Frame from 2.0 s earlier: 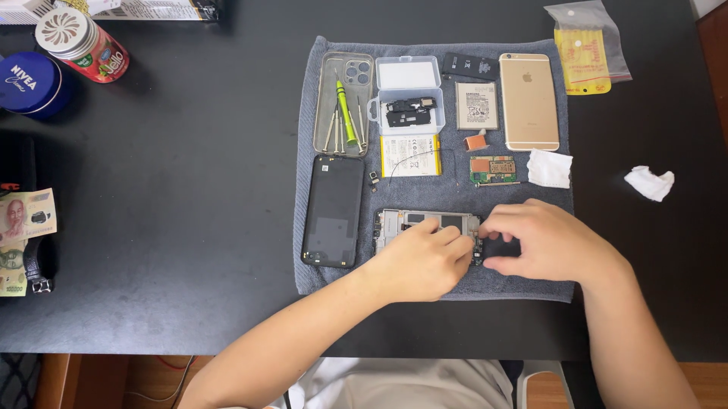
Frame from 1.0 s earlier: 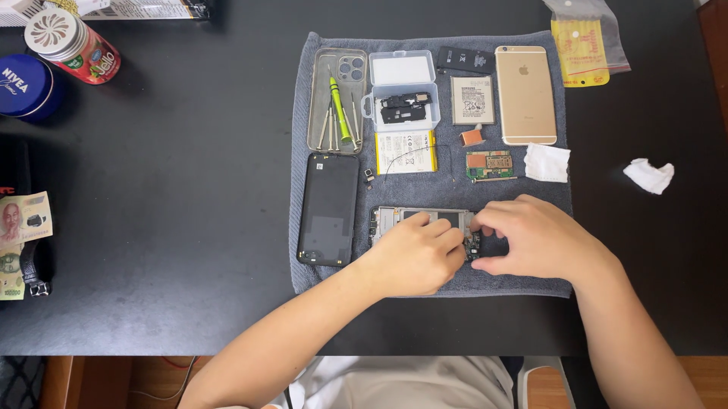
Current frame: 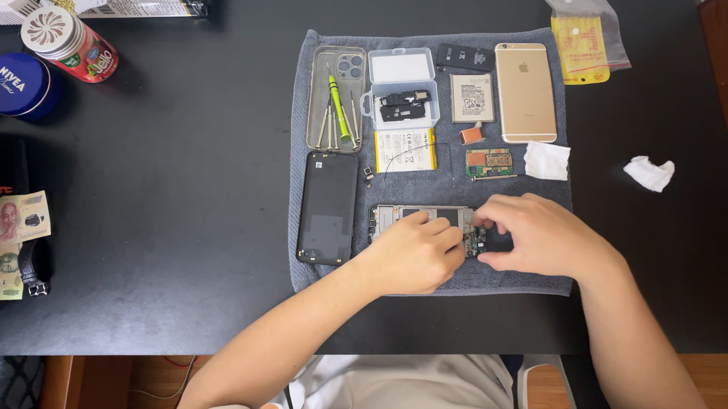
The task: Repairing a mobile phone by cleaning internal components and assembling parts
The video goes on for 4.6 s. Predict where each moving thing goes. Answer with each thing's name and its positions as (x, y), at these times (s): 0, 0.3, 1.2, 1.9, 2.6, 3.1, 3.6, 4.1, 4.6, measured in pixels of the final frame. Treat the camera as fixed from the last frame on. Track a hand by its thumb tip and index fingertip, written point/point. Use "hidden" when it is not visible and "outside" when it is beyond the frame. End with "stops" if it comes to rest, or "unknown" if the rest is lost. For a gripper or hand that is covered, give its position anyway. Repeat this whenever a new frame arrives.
left hand: (452, 252)/(441, 260) (462, 240)/(452, 232) (464, 244)/(459, 228) (448, 250)/(455, 243) stops

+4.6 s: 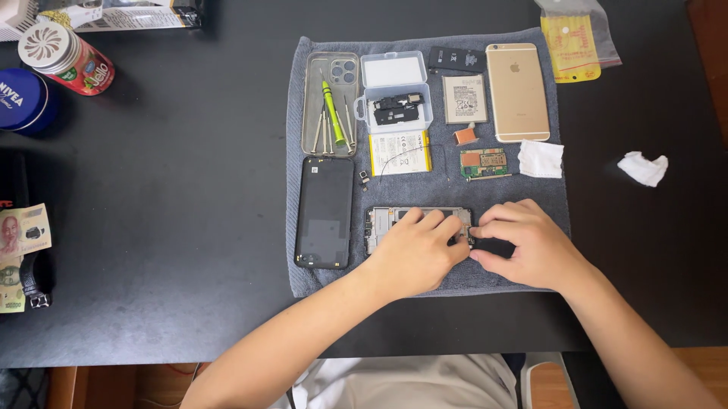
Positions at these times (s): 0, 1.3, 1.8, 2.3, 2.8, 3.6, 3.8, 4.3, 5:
white cleaning wipe: (540, 159) (540, 159) (540, 159) (540, 159) (541, 161) (507, 224) (503, 225) (472, 236) (468, 241)
left hand: (450, 248)/(457, 247) (453, 257)/(456, 250) (453, 254)/(451, 252) (452, 257)/(456, 251) (443, 267)/(460, 214) (479, 297)/(498, 223) (472, 280)/(492, 229) (449, 260)/(450, 255) (451, 266)/(451, 259)
right hand: (476, 252)/(481, 244) (475, 251)/(480, 242) (474, 251)/(480, 239) (472, 249)/(476, 240) (526, 187)/(544, 160) (506, 239)/(489, 234) (506, 230)/(502, 228) (474, 247)/(474, 245) (479, 248)/(476, 256)

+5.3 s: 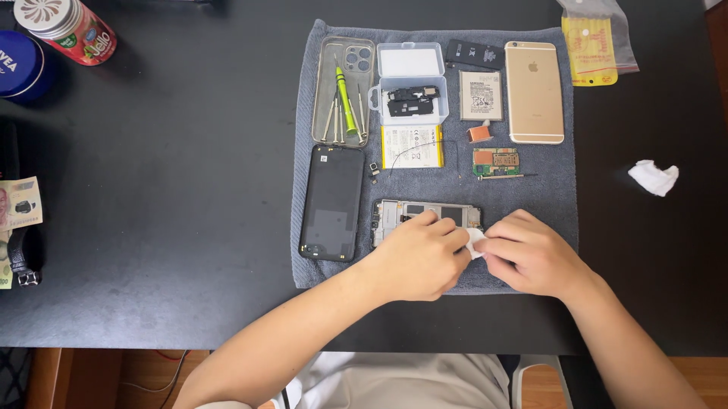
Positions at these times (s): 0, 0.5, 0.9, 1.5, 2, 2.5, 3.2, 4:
white cleaning wipe: (475, 242) (475, 241) (475, 242) (476, 243) (476, 242) (477, 208) (479, 225) (481, 227)
right hand: (482, 247)/(484, 258) (485, 245)/(483, 256) (484, 246)/(482, 256) (484, 246)/(482, 260) (485, 247)/(483, 259) (489, 218)/(476, 216) (494, 232)/(480, 238) (497, 234)/(483, 240)

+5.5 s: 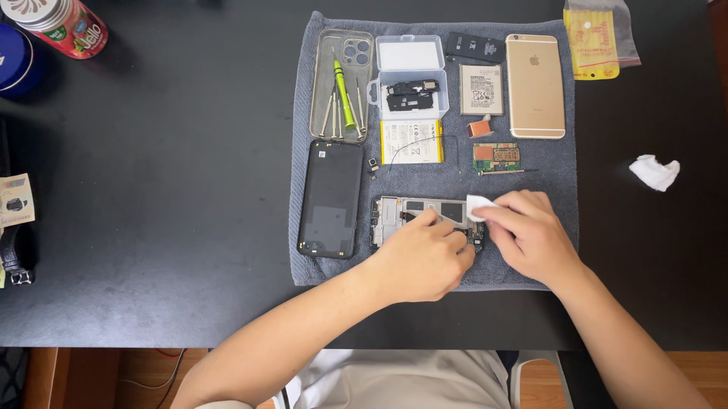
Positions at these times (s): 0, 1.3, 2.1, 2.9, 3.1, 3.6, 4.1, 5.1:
white cleaning wipe: (478, 207) (482, 218) (478, 224) (477, 233) (478, 235) (479, 247) (483, 240) (482, 219)
right hand: (493, 218)/(477, 216) (495, 225)/(482, 230) (492, 230)/(481, 235) (489, 238)/(478, 246) (493, 237)/(482, 248) (494, 248)/(483, 259) (501, 243)/(482, 250) (495, 225)/(483, 231)

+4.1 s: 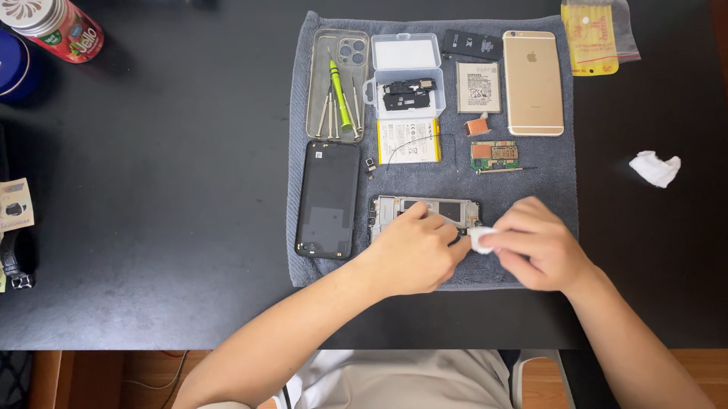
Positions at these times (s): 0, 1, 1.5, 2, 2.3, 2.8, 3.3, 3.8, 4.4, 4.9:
white cleaning wipe: (481, 239) (480, 218) (479, 209) (476, 217) (480, 205) (482, 204) (482, 205) (479, 210) (533, 176) (532, 169)
left hand: (452, 257)/(456, 247) (453, 261)/(466, 246) (452, 262)/(466, 246) (453, 261)/(466, 246) (452, 260)/(465, 247) (453, 260)/(464, 246) (453, 259)/(465, 246) (452, 260)/(463, 246) (453, 259)/(451, 247) (455, 265)/(445, 268)
right hand: (499, 241)/(481, 249) (494, 224)/(481, 230) (492, 218)/(477, 220) (490, 224)/(478, 231) (495, 215)/(479, 218) (498, 213)/(481, 216) (499, 214)/(481, 215) (493, 219)/(475, 222) (539, 187)/(543, 175) (537, 187)/(546, 159)

